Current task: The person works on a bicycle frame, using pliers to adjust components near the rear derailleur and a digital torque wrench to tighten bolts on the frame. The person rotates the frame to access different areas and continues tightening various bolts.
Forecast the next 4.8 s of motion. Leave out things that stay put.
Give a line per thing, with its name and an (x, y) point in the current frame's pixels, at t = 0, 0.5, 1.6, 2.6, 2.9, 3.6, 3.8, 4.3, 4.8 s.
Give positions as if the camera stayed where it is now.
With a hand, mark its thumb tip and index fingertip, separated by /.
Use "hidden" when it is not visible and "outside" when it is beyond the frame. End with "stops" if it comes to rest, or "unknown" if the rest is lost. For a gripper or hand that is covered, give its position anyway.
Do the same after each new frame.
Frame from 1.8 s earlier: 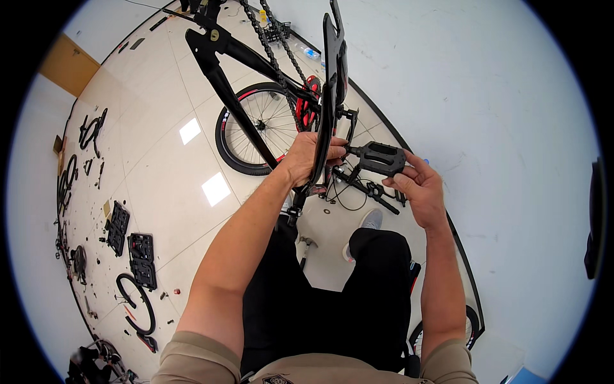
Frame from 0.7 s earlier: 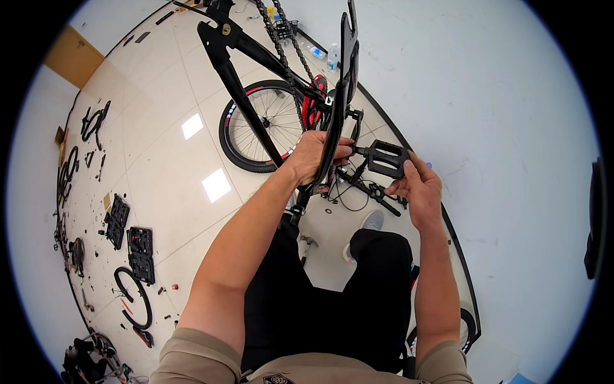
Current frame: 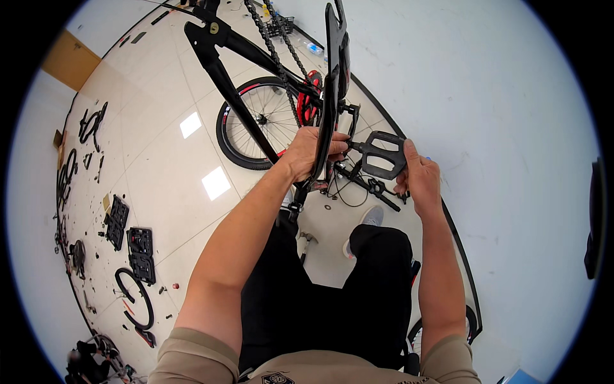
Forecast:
right hand: (407, 142)/(401, 173) (403, 159)/(394, 157) (401, 166)/(404, 152) (399, 163)/(402, 148) (393, 170)/(396, 150) (396, 163)/(395, 148) (394, 164)/(394, 150) (399, 165)/(398, 152) (399, 156)/(394, 150)

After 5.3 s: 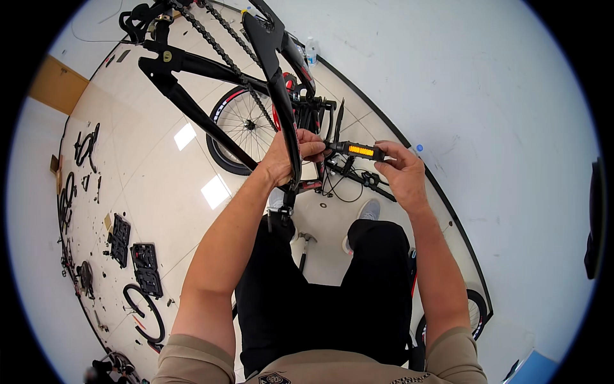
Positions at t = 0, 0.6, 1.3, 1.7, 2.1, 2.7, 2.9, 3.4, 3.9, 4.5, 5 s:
right hand: (378, 165)/(378, 145) (381, 145)/(372, 141) (383, 144)/(375, 155) (379, 159)/(377, 137) (387, 142)/(373, 149) (394, 140)/(381, 156) (390, 141)/(380, 149) (396, 140)/(386, 145) (382, 156)/(380, 135) (388, 144)/(379, 140) (392, 142)/(379, 154)

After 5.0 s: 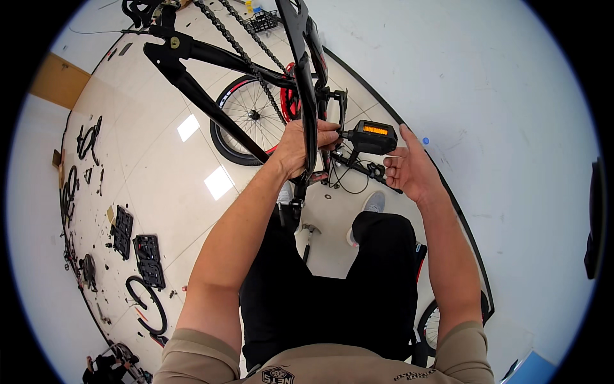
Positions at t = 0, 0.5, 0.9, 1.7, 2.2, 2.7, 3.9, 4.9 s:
black and red bicycle frame: (296, 85) (296, 85) (294, 86) (291, 90) (277, 95) (270, 108) (275, 108) (308, 93)
black pedal with orange reflectors: (374, 137) (373, 139) (372, 142) (370, 145) (368, 144) (357, 142) (363, 140) (379, 144)
left hand: (335, 135)/(338, 129) (334, 132)/(334, 125) (336, 133)/(334, 134) (334, 133)/(333, 133) (330, 133)/(332, 128) (323, 132)/(324, 128) (329, 133)/(329, 131) (341, 130)/(343, 134)
right hand: (399, 135)/(386, 146) (392, 150)/(390, 124) (405, 144)/(390, 148) (387, 139)/(379, 147) (399, 152)/(388, 149) (395, 165)/(382, 163) (382, 157)/(378, 137) (303, 190)/(311, 175)

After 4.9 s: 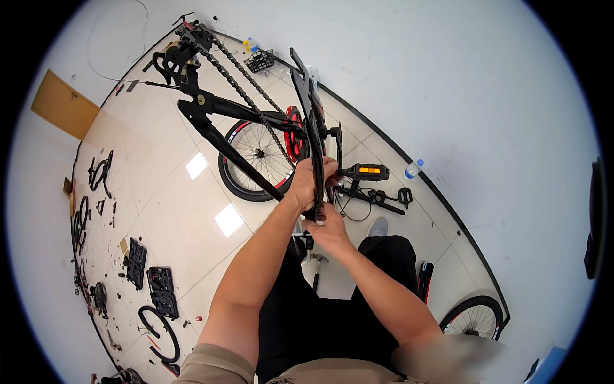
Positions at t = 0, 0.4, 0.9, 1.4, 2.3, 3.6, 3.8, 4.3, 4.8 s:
black and red bicycle frame: (303, 132) (300, 132) (305, 132) (299, 132) (303, 131) (298, 147) (295, 133) (312, 133) (338, 135)
black pedal with orange reflectors: (369, 172) (367, 174) (370, 172) (368, 172) (371, 171) (364, 113) (363, 132) (376, 176) (387, 143)
left hand: (335, 163)/(337, 166) (334, 164)/(335, 167) (339, 169)/(335, 163) (336, 168)/(333, 165) (339, 167)/(338, 165) (285, 185)/(287, 177) (214, 176)/(207, 159) (224, 83)/(234, 59) (284, 92)/(298, 78)
right hand: (305, 220)/(312, 207) (308, 211)/(313, 204) (310, 211)/(317, 207) (309, 211)/(316, 205) (309, 212)/(317, 207) (310, 214)/(315, 206) (309, 212)/(316, 204) (322, 209)/(328, 202) (342, 197)/(350, 190)

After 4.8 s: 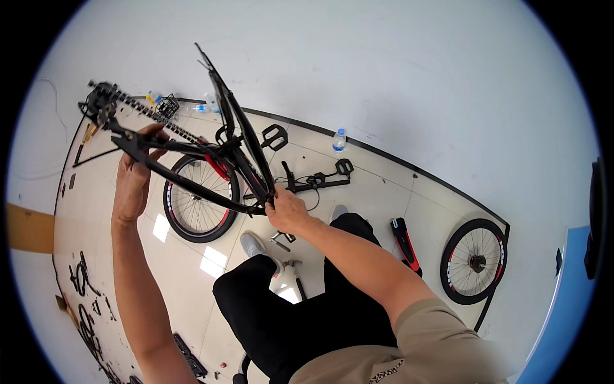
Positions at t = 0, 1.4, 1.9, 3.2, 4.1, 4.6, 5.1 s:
black and red bicycle frame: (225, 156) (243, 183) (246, 188) (287, 153) hidden hidden hidden
black pedal with orange reflectors: (274, 137) (264, 148) (259, 154) (290, 148) hidden hidden hidden
black pedal with orange reflectors: (344, 167) (344, 167) (344, 167) (344, 167) (344, 167) (342, 200) (340, 210)
left hand: (146, 157)/(159, 133) (235, 200)/(208, 181) (246, 196)/(221, 186) (222, 101)/(229, 132) unknown
right hand: (268, 205)/(273, 194) (298, 190)/(302, 190) (299, 174)/(308, 170) (332, 171)/(329, 164) (349, 177)/(349, 170) (346, 200)/(355, 194) (342, 209)/(343, 213)

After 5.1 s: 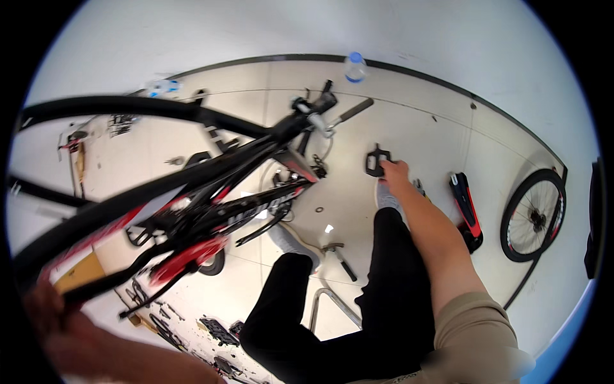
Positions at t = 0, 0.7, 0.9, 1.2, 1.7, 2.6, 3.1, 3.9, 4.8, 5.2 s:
black and red bicycle frame: hidden (211, 352) (227, 326) (218, 316) (223, 324) (224, 329) (223, 352) (222, 354) (217, 305) (219, 337)
black pedal with orange reflectors: (378, 162) (446, 184) (453, 207) (410, 309) (407, 338) (392, 331) (377, 329) (368, 323) (357, 338) (336, 356)
right hand: (382, 163)/(383, 166) (451, 168)/(446, 164) (464, 179)/(455, 178) (428, 275)/(408, 272) (419, 307)/(405, 297) (401, 297)/(392, 294) (384, 297)/(376, 292) (371, 297)/(364, 285) (367, 310)/(358, 302) (351, 332)/(340, 322)

